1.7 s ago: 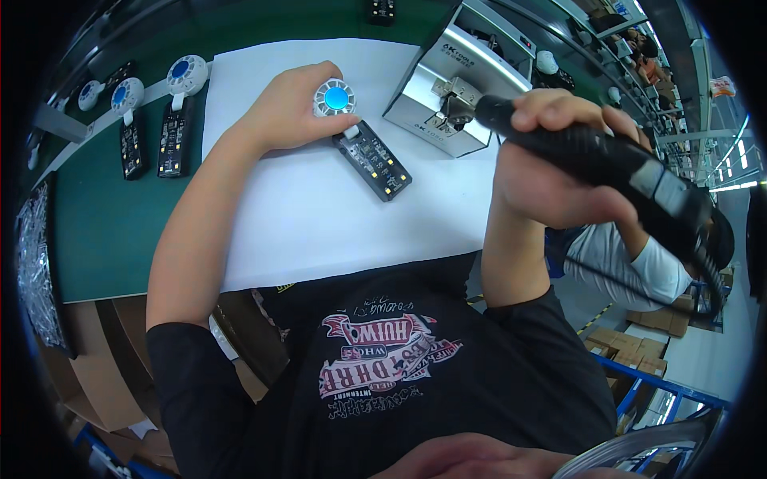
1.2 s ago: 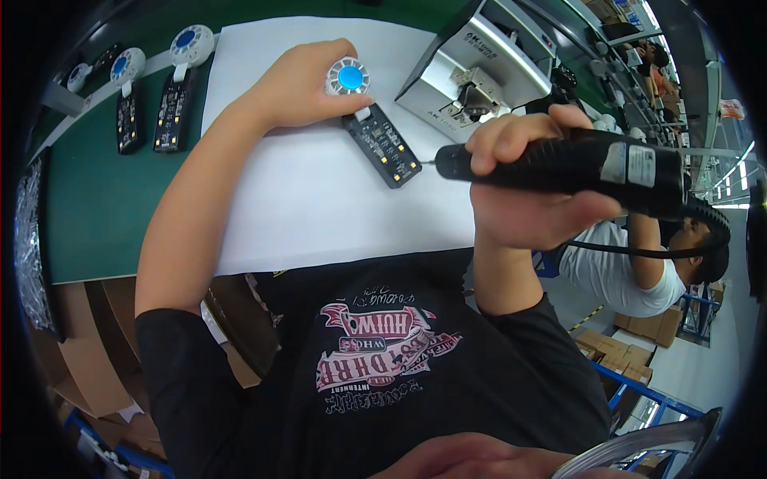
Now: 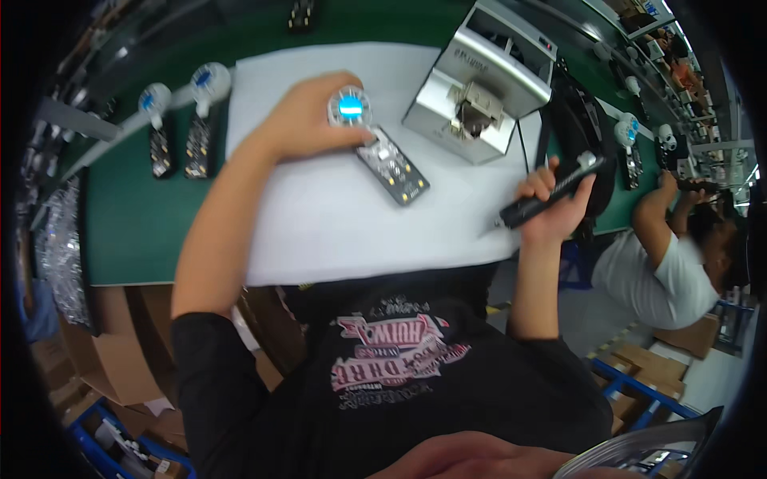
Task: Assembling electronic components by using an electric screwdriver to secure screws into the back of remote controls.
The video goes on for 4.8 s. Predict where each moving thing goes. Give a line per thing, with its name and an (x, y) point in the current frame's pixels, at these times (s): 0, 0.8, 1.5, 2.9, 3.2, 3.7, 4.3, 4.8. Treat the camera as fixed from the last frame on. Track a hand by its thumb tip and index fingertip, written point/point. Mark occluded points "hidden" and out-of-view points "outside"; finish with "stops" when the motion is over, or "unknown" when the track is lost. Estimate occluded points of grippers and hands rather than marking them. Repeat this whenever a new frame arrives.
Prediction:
black electric screwdriver: (551, 194) (541, 198) (532, 202) (553, 159) (541, 182) (590, 119) (491, 118) (505, 128)
black handset with round white and blue head: (380, 150) outside (332, 6) stops
black handset with round white and blue head: hidden hidden (256, 25) (373, 85) (381, 116) (375, 144) (389, 170) (390, 174)
left hand: (366, 135)/(358, 97) outside/(254, 7) (266, 40)/(239, 18) (384, 84)/(367, 57) (386, 98)/(368, 58) (377, 116)/(360, 78) (385, 141)/(373, 102) (387, 143)/(373, 109)

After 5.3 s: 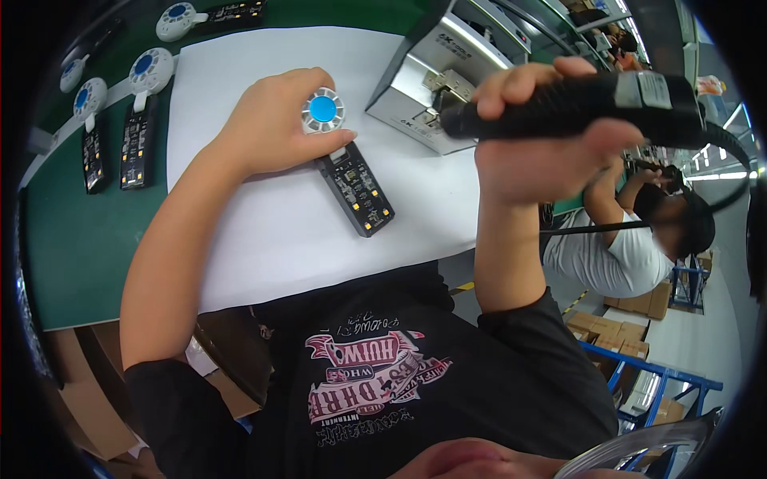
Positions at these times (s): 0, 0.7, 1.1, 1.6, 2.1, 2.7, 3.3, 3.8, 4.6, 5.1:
black electric screwdriver: (573, 110) (489, 137) (485, 129) (609, 139) (540, 162) (521, 147) (571, 129) (511, 170) (508, 183) (498, 193)
black handset with round white and blue head: (346, 168) (340, 170) (336, 171) (350, 164) (331, 149) (334, 144) (334, 134) (323, 142) (329, 2) outside
right hand: (632, 168)/(562, 42) (596, 204)/(475, 47) (587, 195)/(456, 48) (648, 197)/(610, 68) (614, 222)/(536, 96) (581, 190)/(483, 92) (627, 187)/(558, 64) (589, 228)/(489, 98) (556, 168)/(521, 146) (533, 178)/(498, 161)

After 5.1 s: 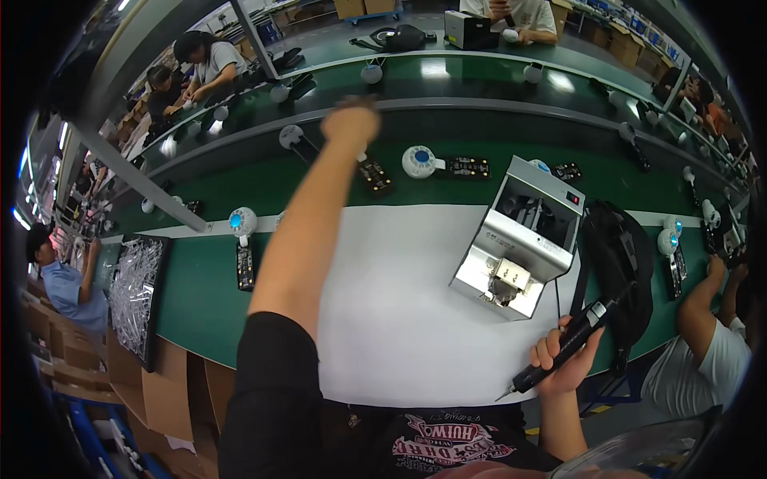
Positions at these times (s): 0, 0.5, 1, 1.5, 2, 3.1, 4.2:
black electric screwdriver: (563, 347) (560, 350) (561, 344) (558, 344) (563, 348) (591, 343) (513, 340)
black handset with round white and blue head: (298, 143) (286, 124) (273, 274) (229, 179) (220, 228) stops
black handset with round white and blue head: (372, 170) (372, 170) (372, 170) (372, 170) (282, 184) (439, 318) (472, 318)
left hand: (374, 108)/(364, 104) (281, 132)/(285, 125) (280, 227)/(300, 205) (231, 164)/(236, 167) (286, 154)/(268, 148) (438, 306)/(425, 263) (446, 309)/(436, 270)
right hand: (601, 328)/(565, 318) (601, 327)/(562, 318) (602, 323)/(565, 313) (599, 321)/(561, 313) (604, 330)/(566, 318) (637, 388)/(590, 279) (562, 381)/(487, 299)

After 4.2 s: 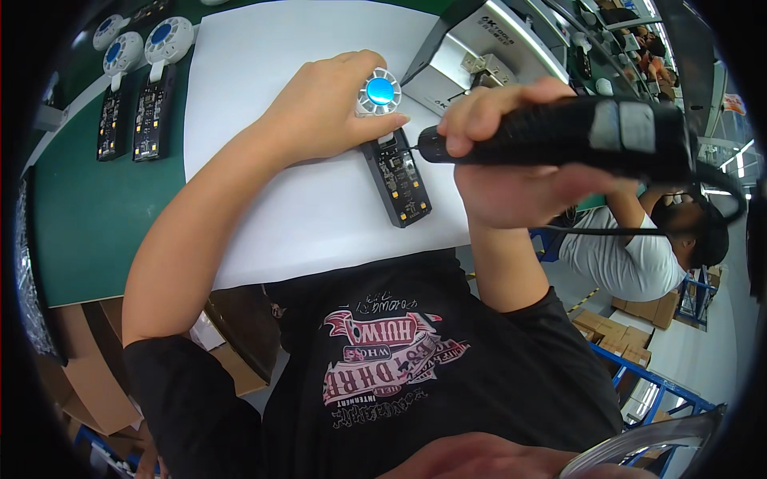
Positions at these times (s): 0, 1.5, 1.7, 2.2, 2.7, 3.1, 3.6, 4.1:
black electric screwdriver: (557, 135) (621, 148) (608, 106) (568, 171) (554, 162) (604, 97) (557, 175) (555, 153)
black handset with round white and blue head: (393, 153) (389, 154) (383, 148) (384, 137) (372, 138) (366, 132) (375, 125) (363, 121)
left hand: (397, 119)/(377, 73) (387, 118)/(369, 74) (382, 115)/(360, 72) (383, 104)/(353, 59) (375, 105)/(349, 61) (371, 99)/(343, 60) (372, 92)/(344, 52) (365, 92)/(337, 50)
right hand: (611, 196)/(531, 73) (674, 220)/(641, 80) (653, 163)/(604, 49) (632, 236)/(571, 104) (619, 216)/(546, 112) (639, 169)/(600, 52) (625, 240)/(561, 109) (621, 197)/(553, 110)

